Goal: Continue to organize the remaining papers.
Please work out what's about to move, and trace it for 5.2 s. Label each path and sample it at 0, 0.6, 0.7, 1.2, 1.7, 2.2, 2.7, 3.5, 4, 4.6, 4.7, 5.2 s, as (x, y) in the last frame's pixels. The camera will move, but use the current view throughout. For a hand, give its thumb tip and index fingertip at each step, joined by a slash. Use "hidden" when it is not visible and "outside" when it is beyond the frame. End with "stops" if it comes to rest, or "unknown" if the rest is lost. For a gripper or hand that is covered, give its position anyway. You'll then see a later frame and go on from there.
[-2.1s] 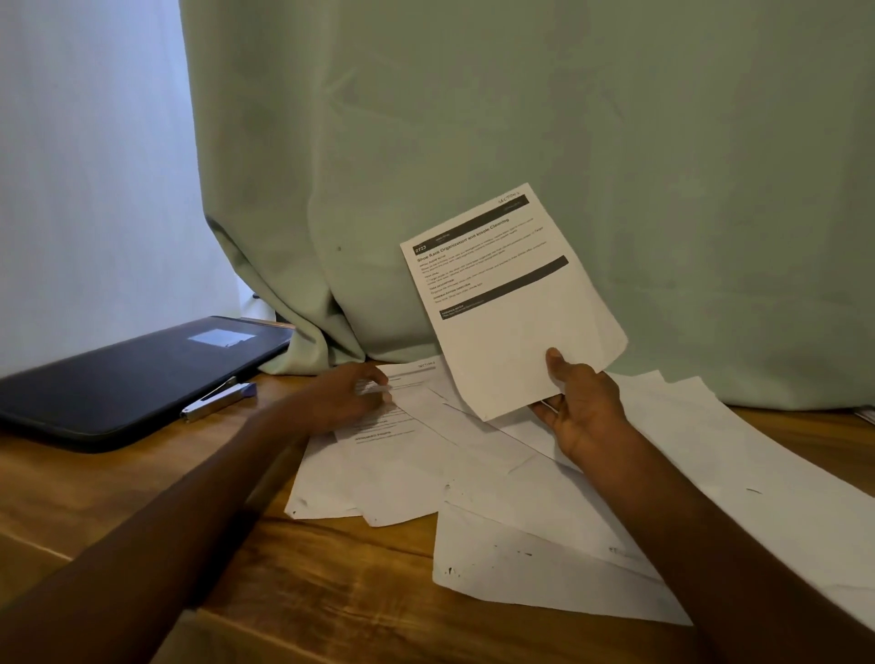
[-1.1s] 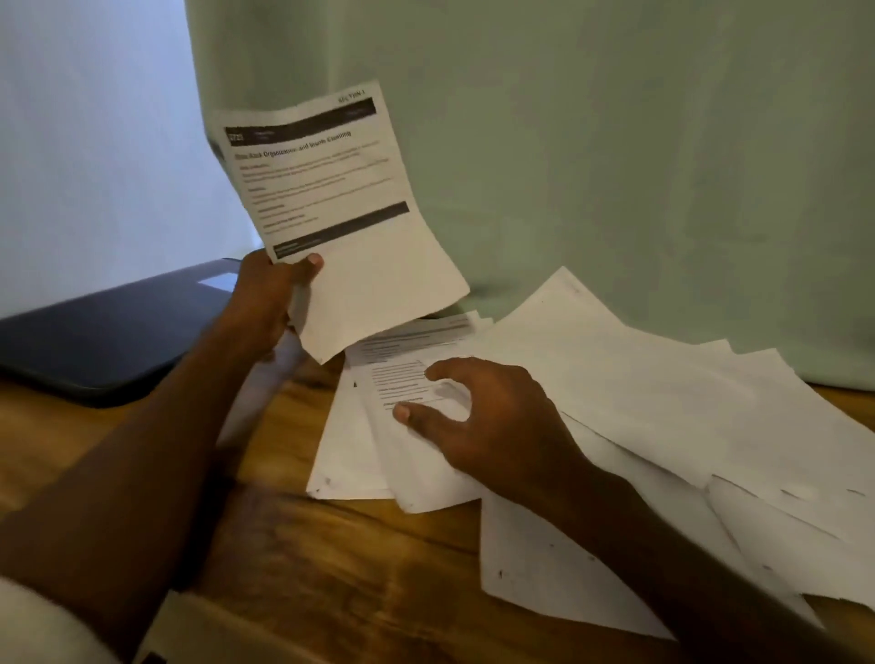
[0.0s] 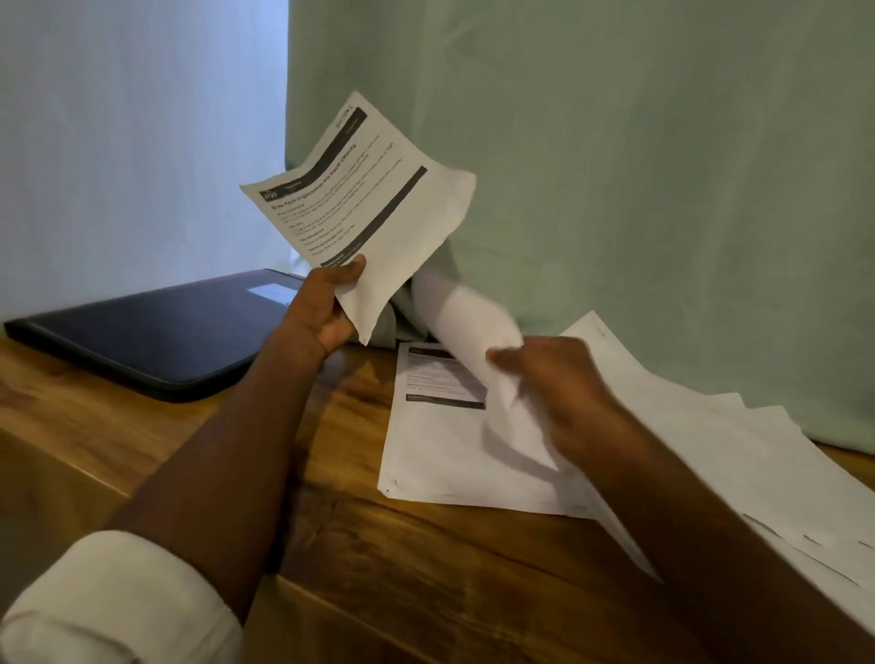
Shoe Rack printed sheet: (366, 212) (384, 217) (398, 233) (469, 310) (484, 334) (492, 340) (516, 337) (363, 259) (336, 245) (344, 236) (333, 228) (389, 260)
printed sheet with gray header: (481, 349) (638, 238) (603, 320) (580, 445) (584, 463) (592, 450) (624, 381) (412, 165) (403, 170) (427, 177) (414, 167) (486, 280)
printed sheet with black bars: (444, 438) (444, 438) (444, 438) (444, 438) (444, 438) (444, 438) (444, 438) (453, 429) (477, 383) (497, 382) (530, 353) (623, 309)
left hand: (370, 266)/(366, 244) (389, 271)/(382, 248) (401, 288)/(401, 265) (438, 339)/(449, 313) (454, 347)/(460, 324) (466, 354)/(467, 326) (495, 343)/(483, 325) (350, 295)/(329, 283) (347, 283)/(335, 273) (354, 285)/(355, 264) (353, 277)/(350, 261) (385, 287)/(369, 262)
right hand: (490, 353)/(497, 354) (576, 273)/(575, 250) (543, 357)/(543, 345) (607, 403)/(651, 415) (583, 423)/(632, 415) (620, 411)/(640, 410) (624, 358)/(618, 351) (393, 469)/(435, 402) (479, 386)/(480, 380) (551, 349)/(541, 356) (618, 317)/(609, 325) (540, 371)/(526, 334)

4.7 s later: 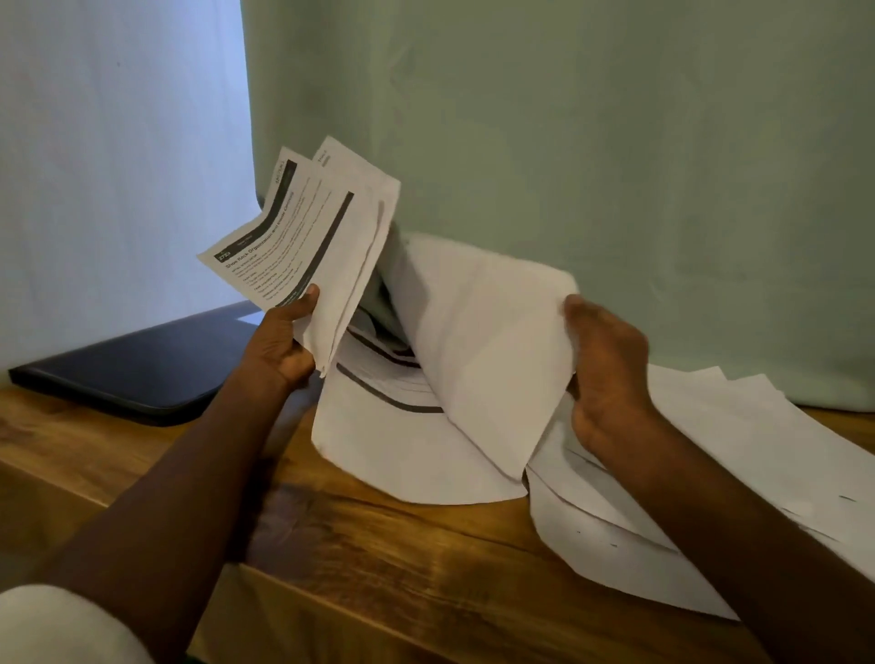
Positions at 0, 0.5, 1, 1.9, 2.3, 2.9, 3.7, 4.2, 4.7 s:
Shoe Rack printed sheet: (301, 251) (355, 273) (407, 304) (427, 307) (429, 293) (455, 316) (287, 264) (303, 264) (291, 246)
printed sheet with gray header: (366, 185) (445, 281) (494, 335) (539, 338) (550, 312) (500, 438) (409, 293) (425, 284) (440, 265)
printed sheet with black bars: (481, 342) (556, 289) (543, 405) (603, 402) (627, 334) (577, 365) (340, 388) (340, 387) (351, 393)
printed sheet with black bars: (403, 438) (403, 438) (403, 438) (403, 438) (403, 438) (403, 438) (403, 438) (383, 438) (495, 246)
left hand: (324, 293)/(322, 280) (350, 298)/(339, 279) (389, 334)/(392, 310) (402, 335)/(399, 310) (405, 320)/(403, 290) (423, 333)/(423, 311) (292, 302)/(278, 306) (310, 299)/(301, 300) (290, 281)/(325, 280)
right hand: (566, 301)/(559, 309) (499, 359)/(481, 325) (544, 367)/(549, 376) (628, 387)/(638, 385) (664, 319)/(670, 308) (573, 337)/(572, 320) (344, 482)/(407, 413) (392, 449)/(431, 415) (521, 273)/(520, 274)

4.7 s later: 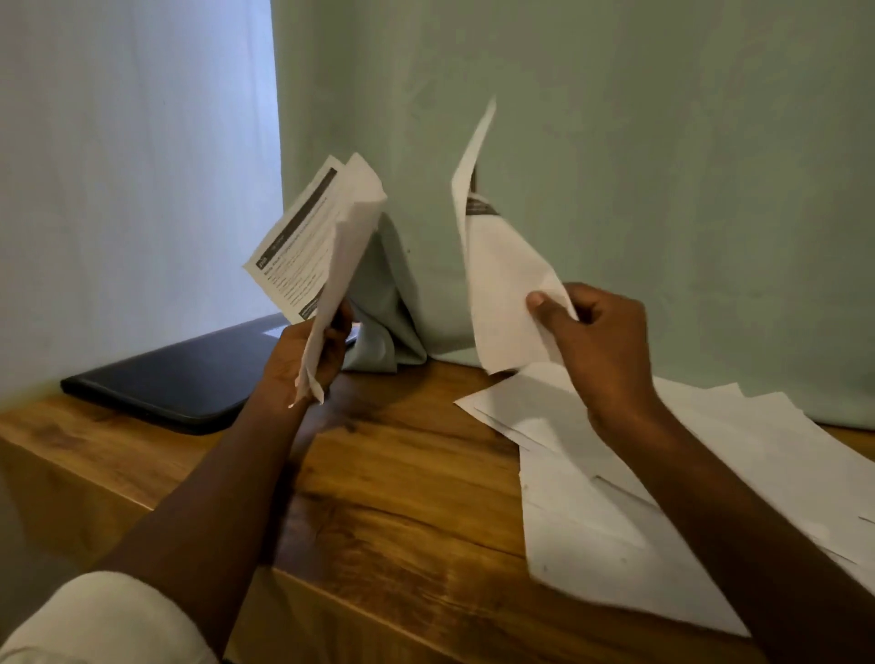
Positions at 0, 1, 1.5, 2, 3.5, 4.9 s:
Shoe Rack printed sheet: (317, 267) (419, 293) (463, 336) (469, 351) (548, 288) (440, 295)
printed sheet with gray header: (456, 282) (489, 241) (499, 444) (496, 458) hidden hidden
printed sheet with black bars: (371, 405) (393, 419) (411, 463) (404, 469) hidden hidden
printed sheet with black bars: (506, 274) (502, 377) (574, 385) (578, 398) (673, 207) hidden
Washing Vegetables printed sheet: hidden hidden hidden hidden (641, 454) (614, 431)
left hand: (317, 301)/(347, 298) (419, 333)/(408, 310) (431, 355)/(437, 336) (441, 365)/(435, 347) (497, 313)/(494, 288) (443, 332)/(426, 322)
right hand: (532, 293)/(532, 294) (521, 346)/(527, 328) (571, 381)/(577, 359) (579, 371)/(570, 360) (614, 318)/(621, 298) (574, 459)/(601, 416)

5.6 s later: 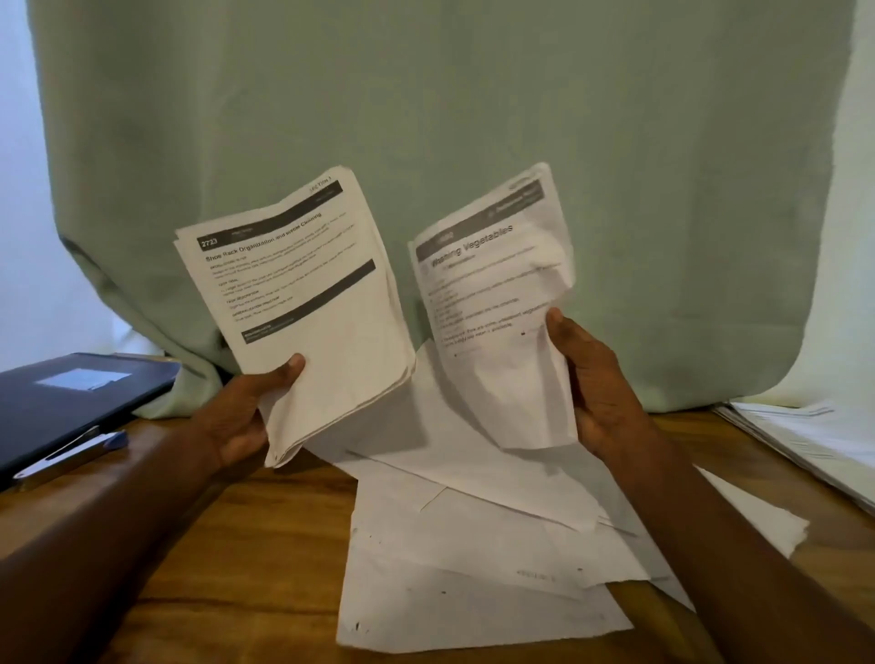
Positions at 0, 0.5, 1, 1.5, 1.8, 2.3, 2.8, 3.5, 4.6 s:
Shoe Rack printed sheet: (304, 312) (313, 322) (258, 283) (212, 264) (318, 309) (307, 298) (233, 270) (320, 344) (357, 351)
Washing Vegetables printed sheet: (499, 308) (511, 326) (498, 306) (338, 434) (500, 361) (512, 365) (255, 468) (318, 510) (318, 510)
white sheet with printed text: hidden hidden hidden hidden hidden hidden hidden (536, 454) (492, 420)
left hand: (299, 367)/(314, 345) (307, 383)/(317, 351) (273, 335)/(278, 322) (233, 326)/(239, 308) (314, 366)/(321, 342) (306, 351)/(311, 330) (251, 324)/(259, 316) (307, 383)/(312, 360) (344, 388)/(344, 366)
right hand: (544, 316)/(519, 317) (563, 319)/(513, 308) (514, 320)/(514, 312) (379, 436)/(378, 418) (524, 382)/(523, 375) (548, 391)/(544, 379) (286, 490)/(289, 460) (472, 474)/(480, 440) (588, 368)/(539, 379)

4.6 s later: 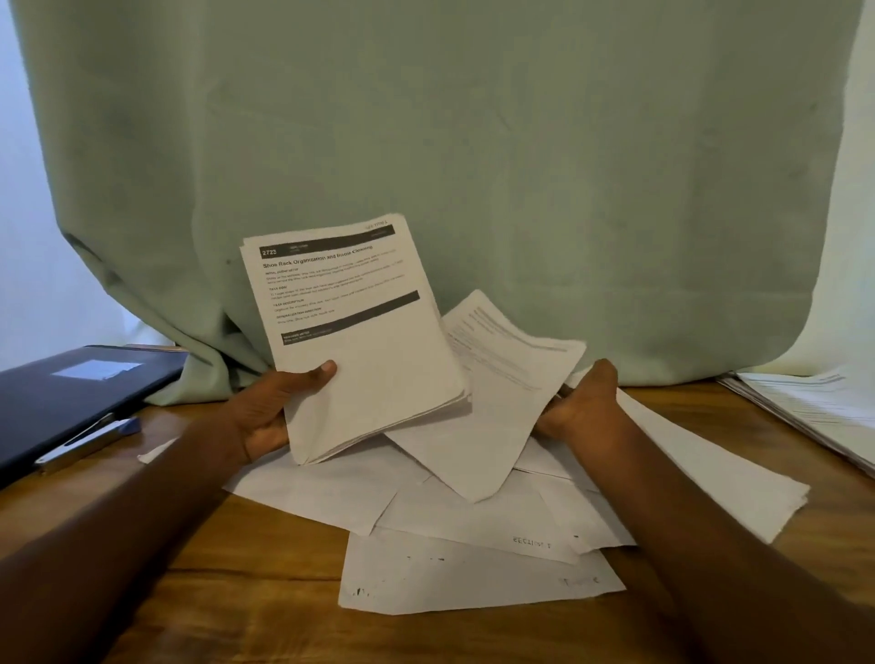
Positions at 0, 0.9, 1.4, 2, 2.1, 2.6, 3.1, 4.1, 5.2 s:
Shoe Rack printed sheet: (355, 333) (248, 266) (266, 273) (368, 314) (368, 311) (355, 308) (351, 302) (374, 325) (310, 309)
printed sheet with black bars: hidden hidden hidden hidden hidden hidden hidden (506, 297) (361, 254)
printed sheet with black bars: hidden hidden hidden (490, 283) (498, 287) (502, 301) (508, 285) (544, 278) (363, 439)
white sheet with printed text: (492, 397) (549, 273) (280, 457) (287, 478) (287, 478) (287, 478) (287, 478) (287, 478) hidden
left hand: (342, 369)/(343, 348) (257, 320)/(265, 303) (268, 326)/(263, 307) (343, 359)/(337, 331) (340, 361)/(337, 329) (328, 353)/(319, 326) (328, 355)/(321, 329) (350, 371)/(347, 341) (314, 362)/(307, 344)
right hand: (587, 342)/(539, 355) (606, 278)/(609, 232) (316, 455)/(308, 439) (461, 326)/(464, 318) (466, 324)/(473, 312) (480, 327)/(520, 290) (482, 310)/(483, 302) (487, 321)/(500, 316) (465, 405)/(464, 392)

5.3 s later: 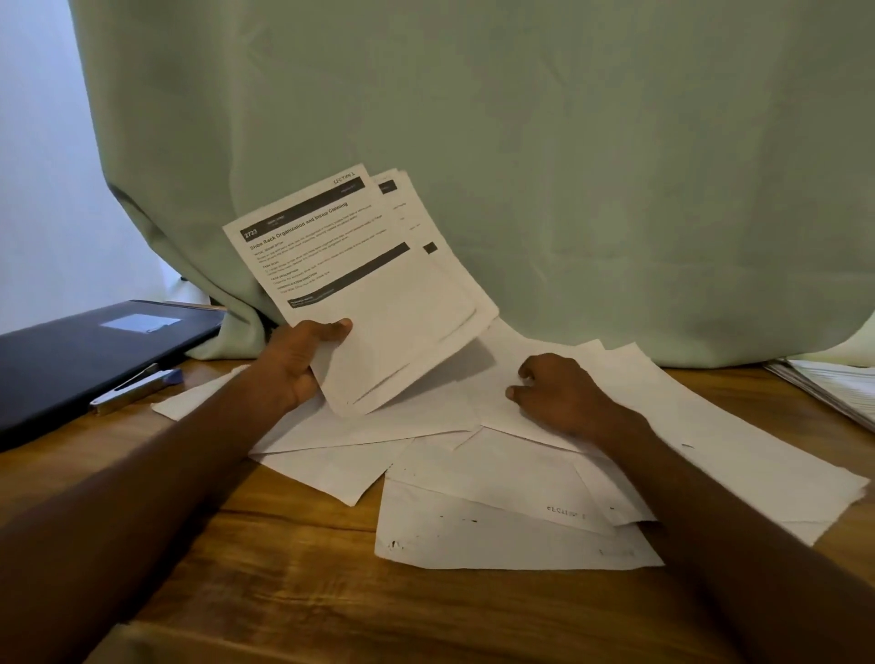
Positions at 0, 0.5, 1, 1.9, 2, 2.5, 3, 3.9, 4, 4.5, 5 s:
Shoe Rack printed sheet: (355, 285) (344, 279) (380, 268) (369, 233) (373, 234) (373, 228) (247, 180) (338, 268) (343, 262) (342, 256) (361, 250)
printed sheet with black bars: (413, 226) (418, 232) (451, 214) (445, 148) (452, 144) (459, 143) (287, 66) (400, 206) (407, 199) (420, 215) (440, 180)
printed sheet with thin gray header: (520, 411) (520, 411) (500, 398) (563, 236) (567, 236) (563, 247) (373, 376) (395, 414) stops
white paper sheet: hidden hidden hidden (571, 389) (571, 389) (571, 389) (571, 389) (571, 389) (571, 389) (551, 378) (548, 364)
left hand: (352, 330)/(345, 314) (343, 321)/(334, 303) (384, 315)/(385, 308) (380, 295)/(385, 271) (383, 294)/(388, 269) (384, 291)/(388, 265) (292, 243)/(298, 234) (354, 316)/(356, 308) (355, 311)/(360, 308) (346, 301)/(325, 284) (377, 299)/(367, 281)
right hand: (512, 390)/(527, 384) (492, 417)/(505, 383) (491, 412)/(497, 390) (606, 248)/(597, 257) (607, 242)/(610, 231) (605, 250)/(605, 240) (397, 399)/(379, 386) (497, 429)/(516, 379) (497, 425)/(509, 378) (521, 381)/(519, 376) (528, 389)/(541, 371)

